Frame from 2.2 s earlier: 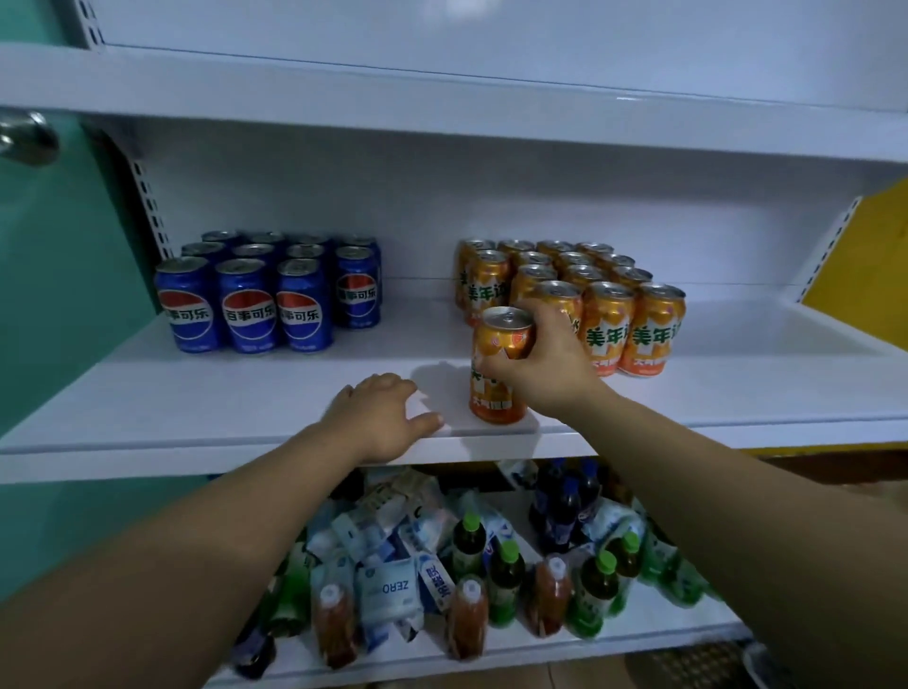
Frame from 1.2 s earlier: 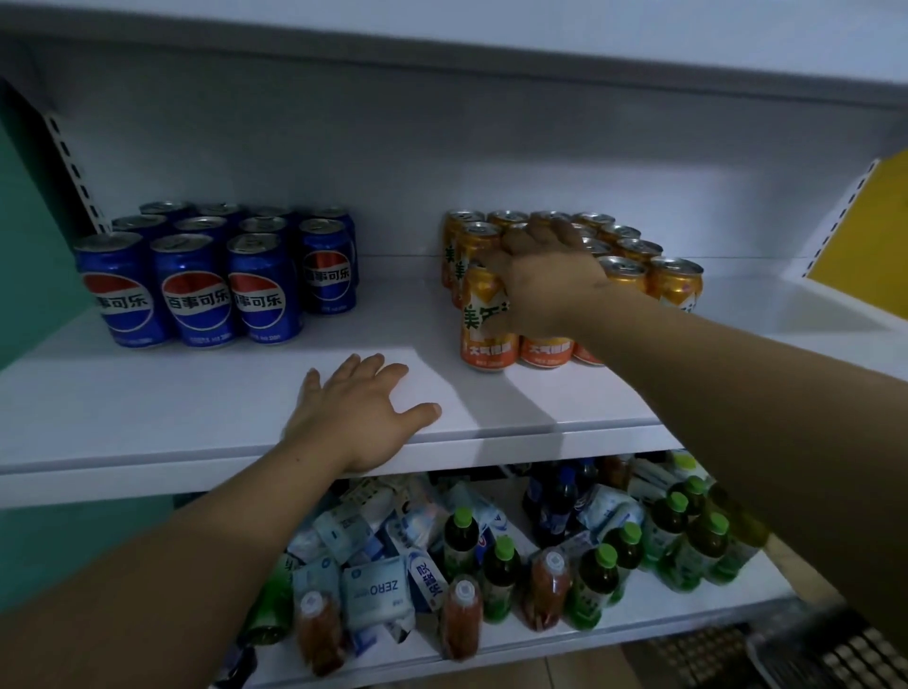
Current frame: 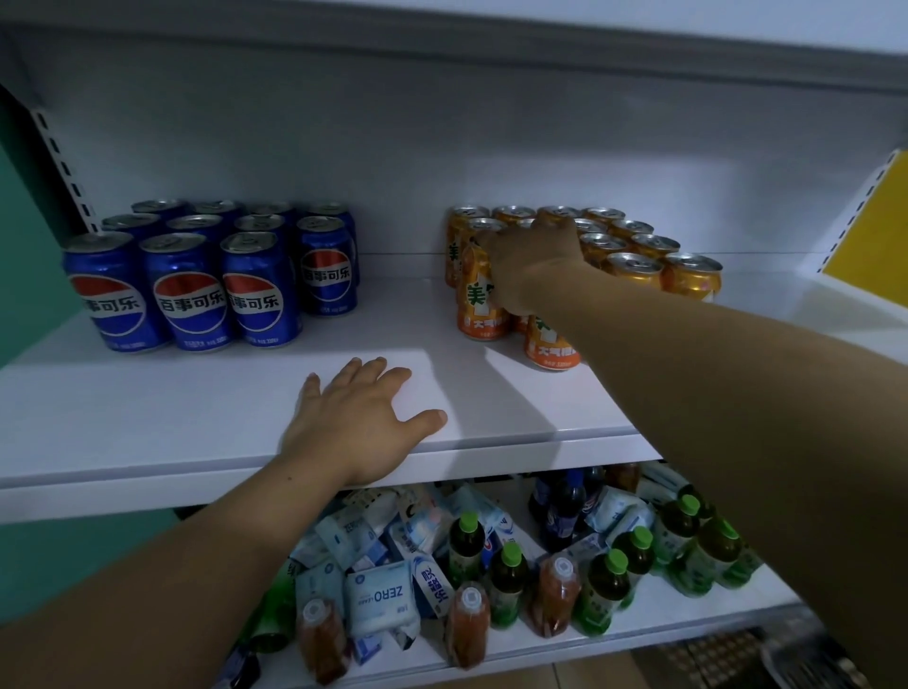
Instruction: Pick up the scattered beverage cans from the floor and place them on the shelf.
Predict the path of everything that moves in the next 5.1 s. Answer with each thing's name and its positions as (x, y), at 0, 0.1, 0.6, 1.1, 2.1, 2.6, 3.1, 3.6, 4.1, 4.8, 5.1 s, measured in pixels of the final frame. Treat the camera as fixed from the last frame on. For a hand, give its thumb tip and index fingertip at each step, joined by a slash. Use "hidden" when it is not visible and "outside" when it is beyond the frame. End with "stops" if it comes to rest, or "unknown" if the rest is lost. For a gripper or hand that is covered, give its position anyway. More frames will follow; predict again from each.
blue Pepsi can: hidden hidden hidden hidden outside outside outside outside (861, 600) (304, 370) (316, 336)
left hand: (441, 407)/(408, 358) (440, 406)/(407, 357) (441, 405)/(409, 356) (530, 439)/(490, 368) outside outside outside outside (868, 603)/(806, 500) (329, 354)/(296, 289) (339, 333)/(298, 243)
right hand: (497, 288)/(487, 218) (497, 286)/(486, 223) (481, 295)/(492, 224) (645, 307)/(679, 259) outside outside outside outside (748, 658)/(762, 536) (361, 453)/(398, 366) (356, 430)/(392, 367)

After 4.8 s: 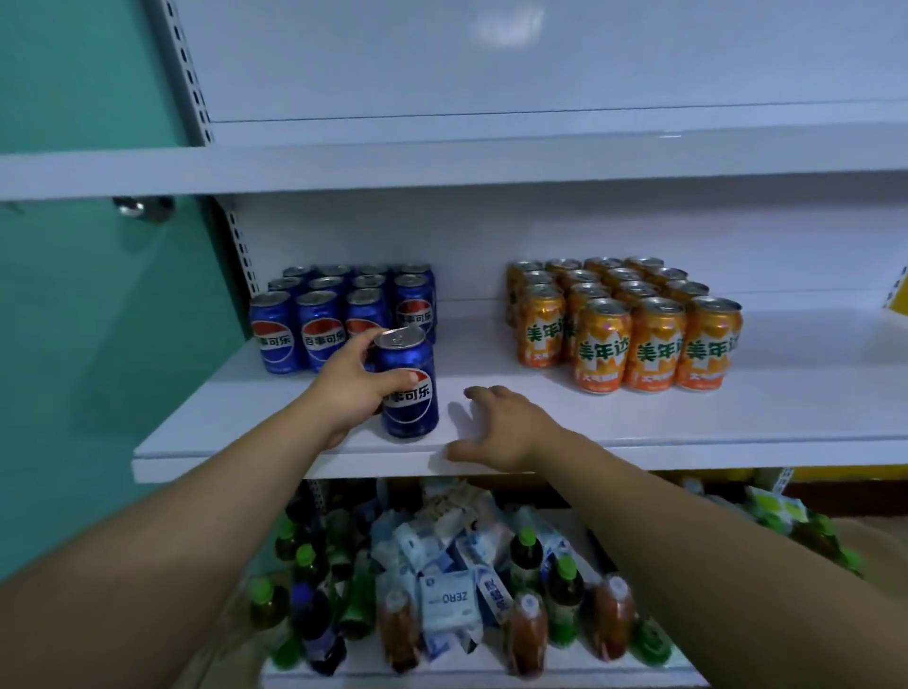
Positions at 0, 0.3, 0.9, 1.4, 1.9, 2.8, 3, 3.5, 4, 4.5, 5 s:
blue Pepsi can: (406, 382) (412, 361) (405, 338) (412, 327) stops
orange Mirinda can: outside outside outside outside outside outside outside outside outside (839, 580) (643, 437)
left hand: (422, 372)/(399, 329) (426, 360)/(399, 298) (408, 337)/(395, 282) (417, 329)/(398, 273) (517, 416)/(498, 353) outside outside outside outside (873, 682)/(823, 577) (631, 505)/(589, 417)
right hand: (441, 444)/(466, 385) (436, 429)/(461, 387) (436, 431)/(459, 396) (437, 428)/(461, 392) (529, 479)/(548, 424) outside outside outside outside (855, 577)/(901, 503) (629, 419)/(656, 348)

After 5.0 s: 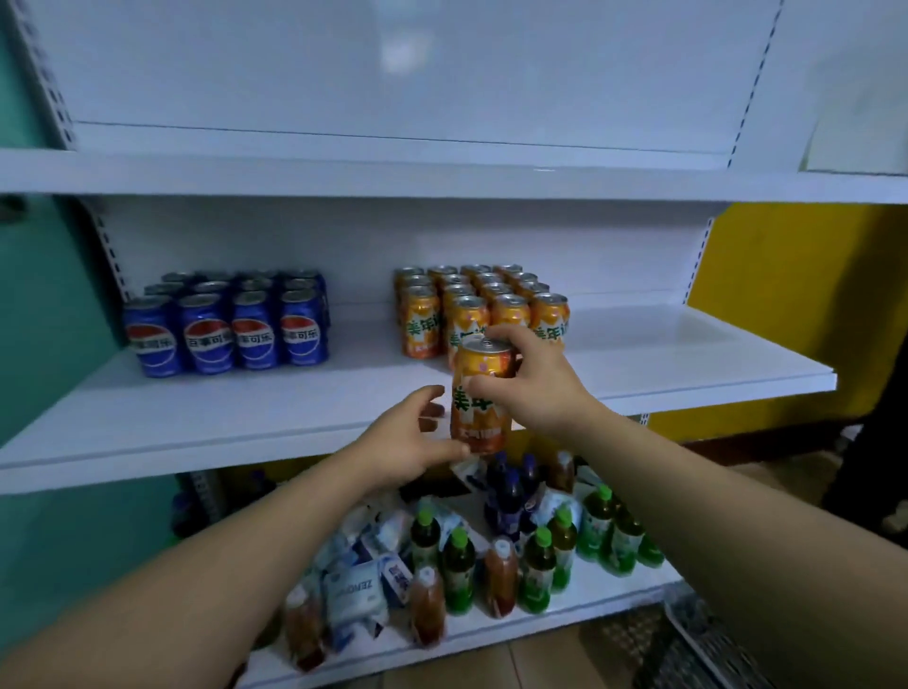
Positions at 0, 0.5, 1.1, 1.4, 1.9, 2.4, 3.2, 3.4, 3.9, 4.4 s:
orange Mirinda can: (482, 396) (435, 354) (423, 345) stops
left hand: (472, 448)/(446, 388) (393, 394)/(381, 377) (396, 394)/(380, 371) (397, 392)/(381, 370) (385, 376)/(379, 370) (400, 292)/(431, 304) (390, 276)/(428, 290) (394, 281)/(430, 295) (386, 269)/(416, 282) (397, 296)/(419, 315)
right hand: (461, 378)/(484, 325) (421, 344)/(433, 302) (418, 332)/(417, 295) (414, 327)/(416, 289) (414, 328)/(419, 289) (481, 293)/(490, 280) (489, 296)/(497, 285) stops

